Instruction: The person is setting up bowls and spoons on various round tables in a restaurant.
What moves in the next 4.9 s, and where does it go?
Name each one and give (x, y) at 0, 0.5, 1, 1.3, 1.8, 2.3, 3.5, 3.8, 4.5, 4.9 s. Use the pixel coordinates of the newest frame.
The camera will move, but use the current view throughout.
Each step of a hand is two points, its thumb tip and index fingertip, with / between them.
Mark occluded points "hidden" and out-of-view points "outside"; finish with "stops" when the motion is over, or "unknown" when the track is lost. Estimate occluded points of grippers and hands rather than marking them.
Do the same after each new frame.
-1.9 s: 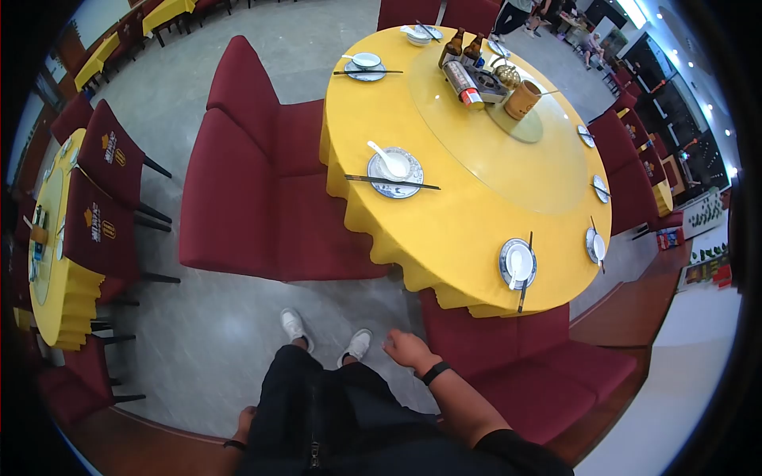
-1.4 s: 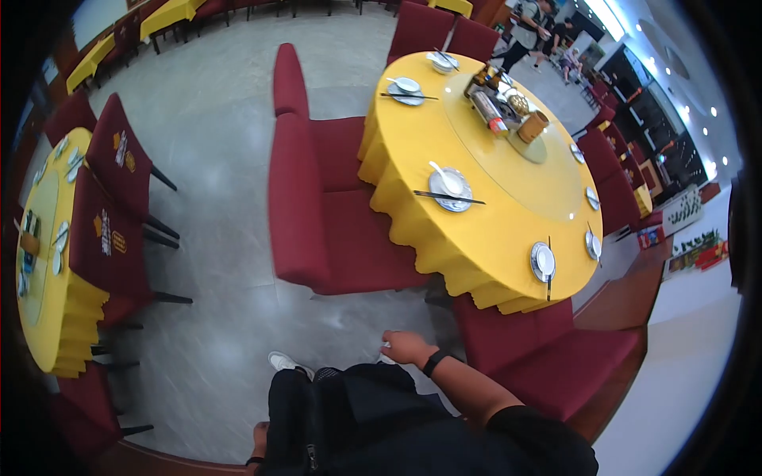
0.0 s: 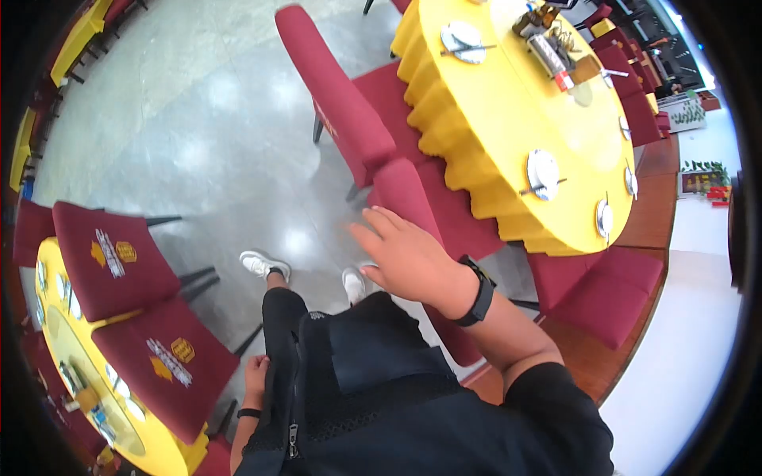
left hand: (266, 357)/(266, 357) (179, 268)/(183, 271) (174, 199)/(173, 204) (182, 93)/(183, 98) (227, 41)/(226, 45) outside outside outside outside outside
right hand: (368, 269)/(360, 235) (338, 141)/(364, 90) (325, 116)/(370, 95) (307, 86)/(353, 68) (309, 90)/(356, 74) outside outside outside/(464, 0) outside/(467, 3) outside

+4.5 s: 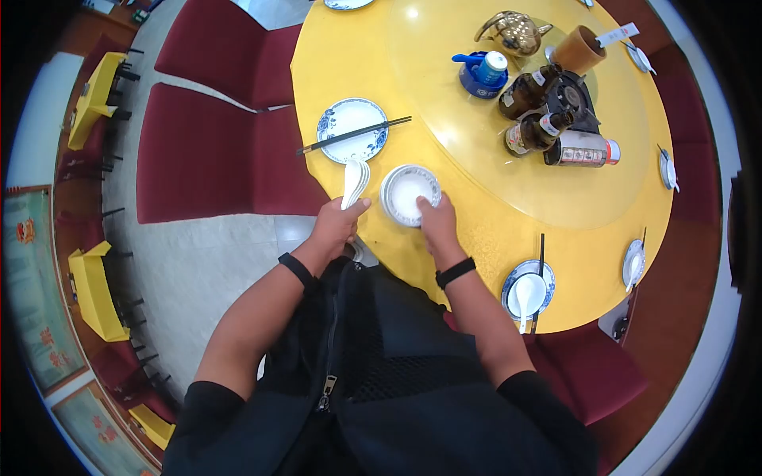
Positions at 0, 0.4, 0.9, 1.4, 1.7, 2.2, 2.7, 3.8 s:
white bowl with patterned rim: (412, 195) (385, 215) (376, 216) (374, 216) (375, 212) (370, 203) (374, 146) (347, 113)
white bowl with patterned rim: hidden hidden hidden hidden hidden hidden (295, 197) (227, 148)
white ceramic spoon: (355, 181) (354, 190) (337, 189) (340, 190) (338, 188) (325, 182) (273, 176) (228, 128)
left hand: (366, 202)/(363, 209) (359, 209)/(359, 217) (345, 210)/(349, 213) (346, 220)/(350, 220) (346, 215)/(350, 214) (332, 218)/(338, 212) (287, 210)/(294, 203) (234, 158)/(242, 156)
right hand: (419, 197)/(422, 192) (396, 217)/(394, 209) (392, 213)/(395, 210) (395, 208)/(393, 212) (396, 210)/(386, 219) (389, 203)/(378, 207) (384, 151)/(381, 154) (354, 124)/(376, 130)

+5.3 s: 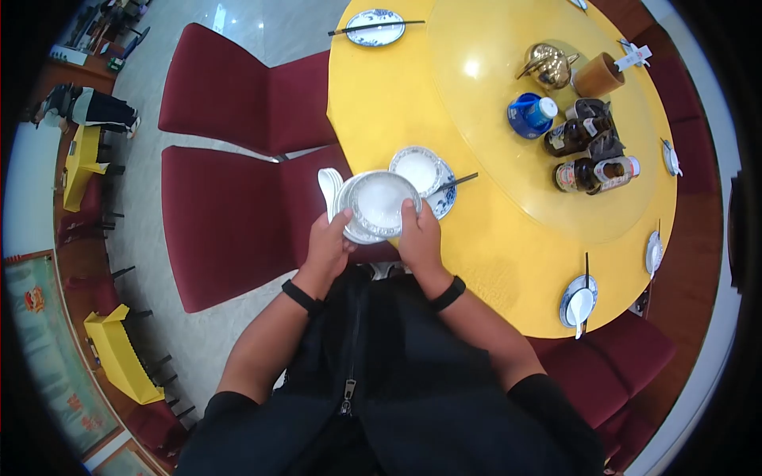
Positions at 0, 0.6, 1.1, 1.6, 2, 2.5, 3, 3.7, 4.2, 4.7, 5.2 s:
white bowl with patterned rim: (385, 203) (407, 102) (377, 34) (374, 30) stops
white bowl with patterned rim: hidden (329, 198) (291, 244) (287, 244) (299, 234) (376, 233) (483, 259) (489, 255) (488, 256) (489, 250) (490, 258)
white ceramic spoon: (330, 187) (293, 177) (262, 221) (259, 222) (267, 210) (347, 194) (407, 188) (396, 167) (404, 156) (379, 132) (351, 74)
left hand: (348, 209)/(354, 210) (308, 206)/(315, 198) (272, 249)/(280, 237) (270, 249)/(277, 237) (279, 240)/(286, 227) (353, 227)/(358, 222) (394, 203)/(398, 218) (402, 195)/(397, 200) (404, 168)/(388, 183) (371, 144)/(366, 161) (362, 91)/(356, 95)
right hand: (408, 200)/(401, 197) (421, 108)/(415, 113) (381, 39)/(381, 45) (375, 36)/(376, 43) (356, 50)/(366, 57) (388, 231)/(385, 217) (492, 264)/(494, 255) (496, 262)/(497, 260) stops

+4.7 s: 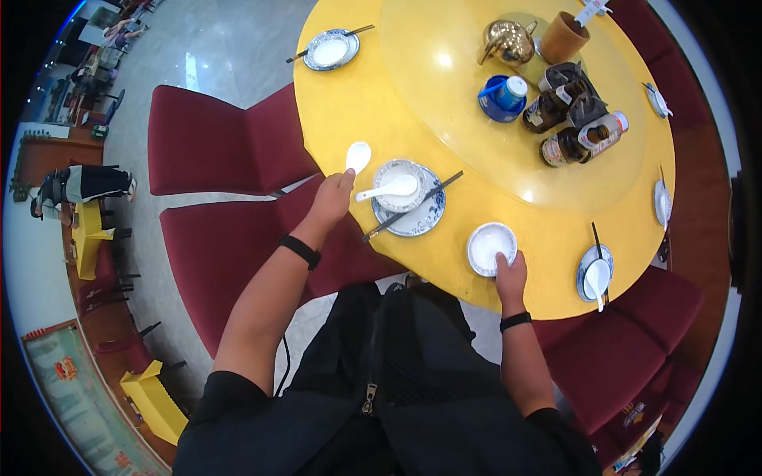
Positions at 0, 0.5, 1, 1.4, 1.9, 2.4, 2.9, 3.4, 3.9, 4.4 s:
white bowl with patterned rim: (492, 249) (495, 256) (497, 260) (498, 262) (498, 260) (496, 258) (494, 257) (371, 319) (242, 417) (183, 387)
white ceramic spoon: (356, 159) (316, 109) (311, 45) (314, 43) (311, 53) (275, 59) (300, 224) (296, 318) (219, 415) (173, 377)
white ceramic spoon: hidden (335, 117) (330, 54) (331, 58) (330, 55) (323, 58) stops
left hand: (351, 173)/(351, 190) (330, 123)/(326, 129) (329, 58)/(319, 64) (323, 56)/(310, 66) (324, 66)/(309, 73) (291, 75)/(279, 83) (314, 232)/(313, 244) (306, 337)/(307, 340) (226, 426)/(233, 416) (173, 400)/(189, 380)
right hand: (501, 260)/(504, 257) (502, 256)/(503, 254) (503, 261)/(506, 256) (504, 264)/(507, 258) (504, 262)/(507, 258) (503, 261)/(504, 258) (504, 262)/(502, 258) (381, 314)/(378, 306) (236, 412)/(240, 404) (180, 377)/(181, 371)

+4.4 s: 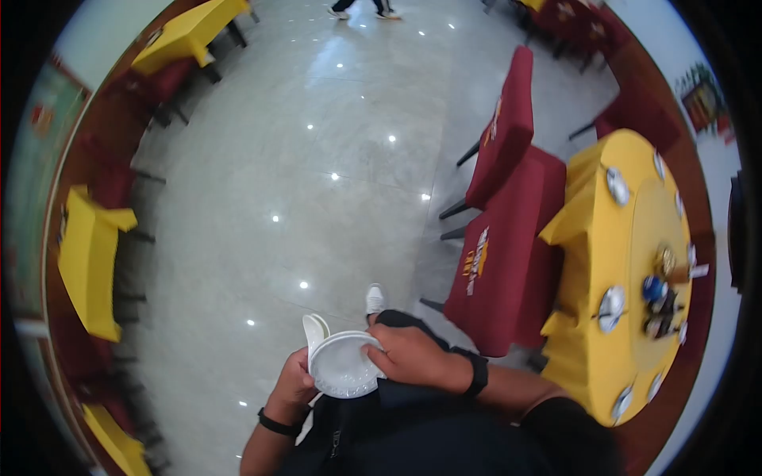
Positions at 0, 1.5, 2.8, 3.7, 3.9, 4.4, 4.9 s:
white bowl with patterned rim: hidden (404, 18) (542, 22) (619, 77) (638, 93) (670, 144) (678, 196)
white bowl with patterned rim: (348, 364) (456, 12) (559, 46) (617, 114) (627, 121) (647, 163) (646, 169)
white ceramic spoon: (314, 331) (402, 2) (546, 18) (623, 74) (642, 91) (674, 141) (683, 193)
left hand: (311, 383)/(337, 348) (394, 6)/(398, 17) (538, 14)/(539, 21) (617, 70)/(617, 73) (636, 85)/(636, 88) (669, 138)/(669, 137) (679, 190)/(678, 189)
right hand: (369, 348)/(369, 335) (469, 15)/(468, 20) (564, 48)/(562, 51) (618, 113)/(617, 117) (629, 121)/(628, 124) (649, 165)/(648, 168) (648, 172)/(646, 174)

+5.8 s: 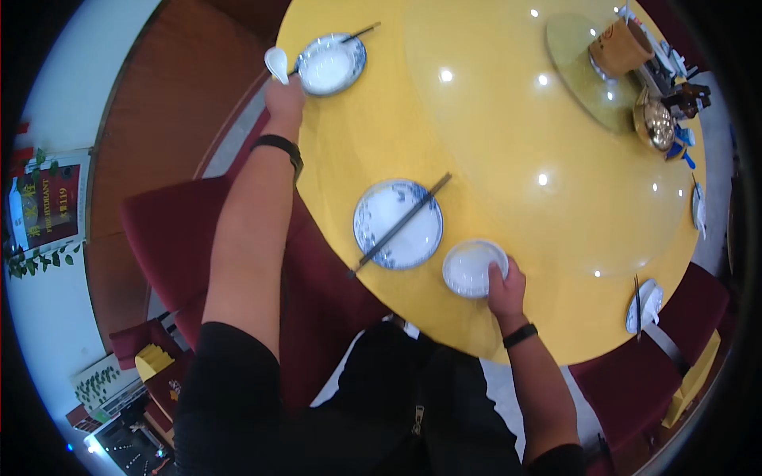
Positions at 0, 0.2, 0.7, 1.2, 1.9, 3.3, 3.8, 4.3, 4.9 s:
white bowl with patterned rim: (475, 268) (474, 267) (482, 262) (420, 230) (385, 215) (390, 219) stops
white ceramic spoon: (276, 64) (304, 98) (408, 218) (334, 248) (317, 289) (308, 61) (269, 83) (378, 226) (378, 219)
left hand: (295, 75)/(293, 83) (323, 122)/(316, 130) (404, 243)/(385, 238) (348, 269)/(346, 270) (321, 306)/(333, 306) (307, 75)/(305, 86) (276, 102)/(279, 109) (358, 234)/(357, 233) (320, 270)/(313, 254)
right hand: (493, 263)/(492, 256) (494, 262)/(492, 253) (496, 263)/(491, 257) (442, 219)/(450, 215) (407, 195)/(419, 191) (472, 276)/(474, 273) (471, 278)/(475, 273) (472, 278)/(475, 273) (475, 283)/(479, 279)

